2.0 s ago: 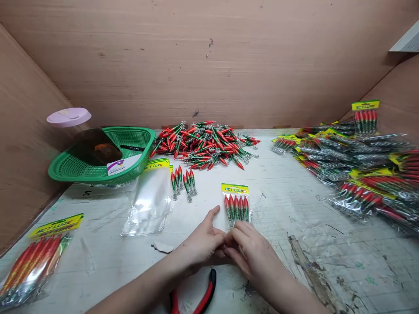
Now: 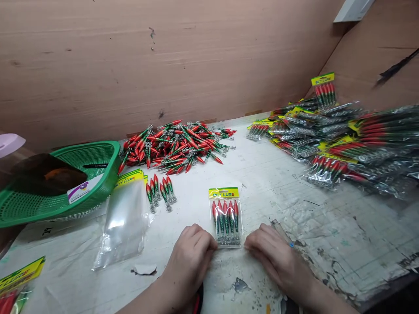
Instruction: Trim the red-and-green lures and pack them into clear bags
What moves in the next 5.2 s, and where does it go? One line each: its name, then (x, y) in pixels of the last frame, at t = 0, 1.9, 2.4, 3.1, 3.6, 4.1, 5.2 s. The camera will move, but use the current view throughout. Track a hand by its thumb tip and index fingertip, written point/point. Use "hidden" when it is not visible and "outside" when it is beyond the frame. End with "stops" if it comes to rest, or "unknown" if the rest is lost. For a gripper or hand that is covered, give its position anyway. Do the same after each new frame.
clear bag with yellow header: (123, 220) (123, 220) (123, 220) (126, 221) (109, 206) (97, 224) (120, 222)
red-and-green lure: (170, 188) (170, 188) (170, 188) (170, 188) (170, 188) (170, 188) (141, 216)
right hand: (253, 245)/(248, 252) (360, 78)/(354, 83) (260, 199)/(260, 192) (251, 209)/(253, 207) (197, 235)/(195, 220) (173, 202)/(173, 196) (152, 248)/(143, 247)

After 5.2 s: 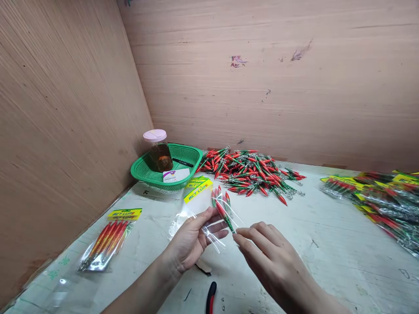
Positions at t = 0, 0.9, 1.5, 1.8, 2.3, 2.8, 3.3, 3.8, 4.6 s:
clear bag with yellow header: (207, 212) (203, 214) (179, 201) (188, 207) (193, 213) (203, 215) (188, 209) (193, 211) (203, 217)
red-and-green lure: (225, 216) (207, 212) (184, 204) (192, 209) (197, 214) (207, 222) (193, 211) (197, 214) (205, 222)
red-and-green lure: (228, 201) (228, 201) (228, 201) (229, 201) (237, 252) (214, 209) (196, 208) (201, 210) (208, 218)
red-and-green lure: (225, 207) (225, 207) (225, 207) (225, 207) (225, 207) (225, 207) (224, 205) (262, 220) (217, 212)
left hand: (213, 209)/(220, 207) (212, 211)/(220, 202) (182, 192)/(193, 185) (188, 194)/(201, 191) (195, 197)/(209, 196) (210, 205)/(222, 208) (193, 195)/(203, 191) (197, 198)/(209, 196) (207, 205)/(218, 204)
right hand: (244, 249)/(234, 243) (236, 230)/(225, 229) (237, 215)/(234, 213) (234, 218)/(232, 218) (269, 286)/(262, 279) (240, 235)/(226, 230) (229, 220)/(225, 218) (277, 245)/(273, 234) (233, 229)/(226, 223)

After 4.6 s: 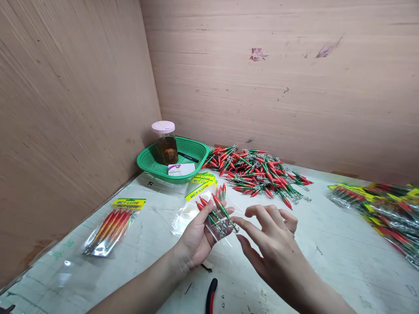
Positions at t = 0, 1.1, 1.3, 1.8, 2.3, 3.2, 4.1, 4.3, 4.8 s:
clear bag with yellow header: (213, 214) (196, 201) (193, 199) (201, 207) (212, 215) (213, 215) (197, 203) (200, 206) (210, 216)
red-and-green lure: (209, 219) (192, 203) (188, 203) (197, 209) (207, 220) (207, 223) (191, 208) (194, 209) (204, 219)
red-and-green lure: (213, 215) (195, 200) (192, 199) (200, 206) (212, 214) (211, 219) (195, 204) (198, 206) (210, 215)
red-and-green lure: (223, 210) (199, 196) (196, 195) (204, 201) (215, 211) (215, 214) (198, 201) (200, 203) (211, 212)
red-and-green lure: (224, 191) (224, 191) (224, 191) (262, 208) (229, 212) (227, 210) (202, 197) (205, 200) (217, 208)
red-and-green lure: (222, 194) (222, 194) (222, 194) (222, 194) (222, 194) (222, 194) (222, 194) (233, 200) (265, 227)
left hand: (214, 202)/(224, 202) (197, 192)/(205, 187) (194, 190)/(201, 186) (204, 196)/(211, 194) (217, 204)/(226, 205) (220, 208)/(225, 207) (198, 194)/(205, 191) (203, 197)/(208, 194) (216, 205)/(221, 204)
right hand: (242, 229)/(235, 222) (239, 210)/(236, 208) (232, 211)/(224, 205) (281, 235)/(279, 225) (249, 232)/(238, 232) (251, 230)/(247, 233) (219, 209)/(220, 207) (233, 213)/(234, 213) (257, 260)/(255, 256)

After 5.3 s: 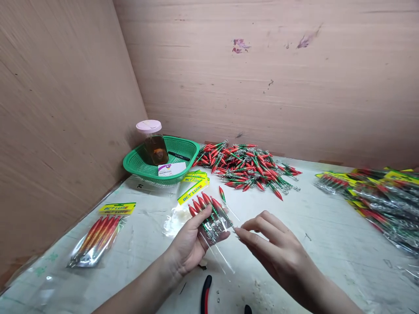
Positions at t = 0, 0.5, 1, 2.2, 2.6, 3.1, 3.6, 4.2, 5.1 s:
clear bag with yellow header: (208, 217) (211, 218) (214, 221) (259, 240) (260, 238) (261, 234) (260, 236) (258, 234) (258, 239)
red-and-green lure: (200, 222) (201, 224) (205, 230) hidden (251, 239) stops
red-and-green lure: (204, 218) (207, 220) (210, 226) hidden (256, 239) (257, 234) (256, 236) stops
red-and-green lure: (209, 214) (211, 216) (216, 222) hidden (261, 240) (262, 235) (260, 237) stops
red-and-green lure: (213, 210) (216, 213) (220, 220) hidden (268, 241) (269, 236) (268, 237) stops
red-and-green lure: (222, 215) (221, 212) (229, 220) (290, 249) (297, 249) (298, 239) (292, 238) stops
left hand: (212, 206)/(217, 204) (216, 210)/(220, 207) (225, 221)/(225, 219) (259, 268)/(275, 242) (238, 264)/(259, 266) (255, 273)/(254, 279) (247, 268)/(256, 278) (249, 270)/(247, 279) (246, 248)/(245, 255)
right hand: (250, 237)/(234, 234) (247, 231)/(244, 238) (248, 243)/(240, 246) (277, 267)/(275, 283) (283, 282)/(279, 288) (257, 281)/(259, 278) (309, 263)/(309, 274) (288, 290)/(268, 285) (278, 255)/(278, 267)

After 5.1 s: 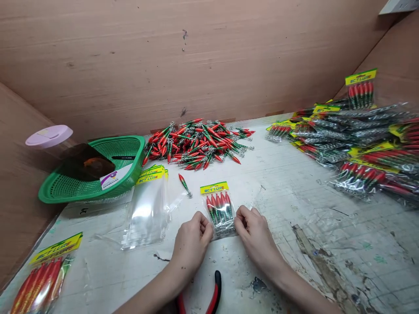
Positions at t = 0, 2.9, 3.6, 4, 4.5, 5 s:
red-and-green lure: hidden hidden (187, 158) (180, 162) (184, 165) (204, 180)
red-and-green lure: hidden hidden hidden (213, 118) (220, 110) (230, 178)
left hand: (209, 224)/(209, 231) (190, 174)/(196, 170) (190, 159)/(190, 157) (184, 158)/(177, 158) (182, 159)/(179, 158) (206, 172)/(207, 167)

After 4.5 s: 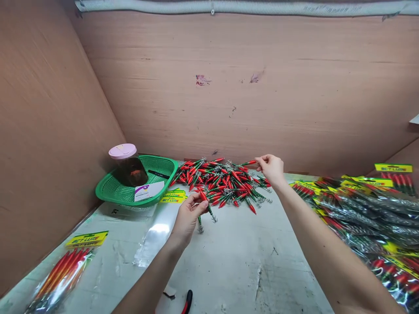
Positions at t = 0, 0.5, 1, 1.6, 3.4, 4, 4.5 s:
red-and-green lure: (208, 206) (223, 228) (232, 240) (206, 207) (244, 241) (251, 248) (254, 251)
red-and-green lure: (247, 164) (249, 241) (242, 242) (231, 240) (222, 226) stops
red-and-black pliers: (186, 305) (186, 305) (186, 305) (186, 305) (290, 293) (299, 287) (310, 290)
left hand: (209, 201)/(205, 196) (227, 222)/(228, 215) (238, 236)/(236, 229) (209, 206)/(202, 203) (249, 249)/(249, 255) (248, 258)/(256, 242) (248, 264)/(258, 245)
right hand: (255, 153)/(255, 153) (251, 214)/(254, 222) (241, 214)/(244, 221) (225, 214)/(230, 222) (272, 307)/(273, 313) (283, 305)/outside (298, 310)/outside

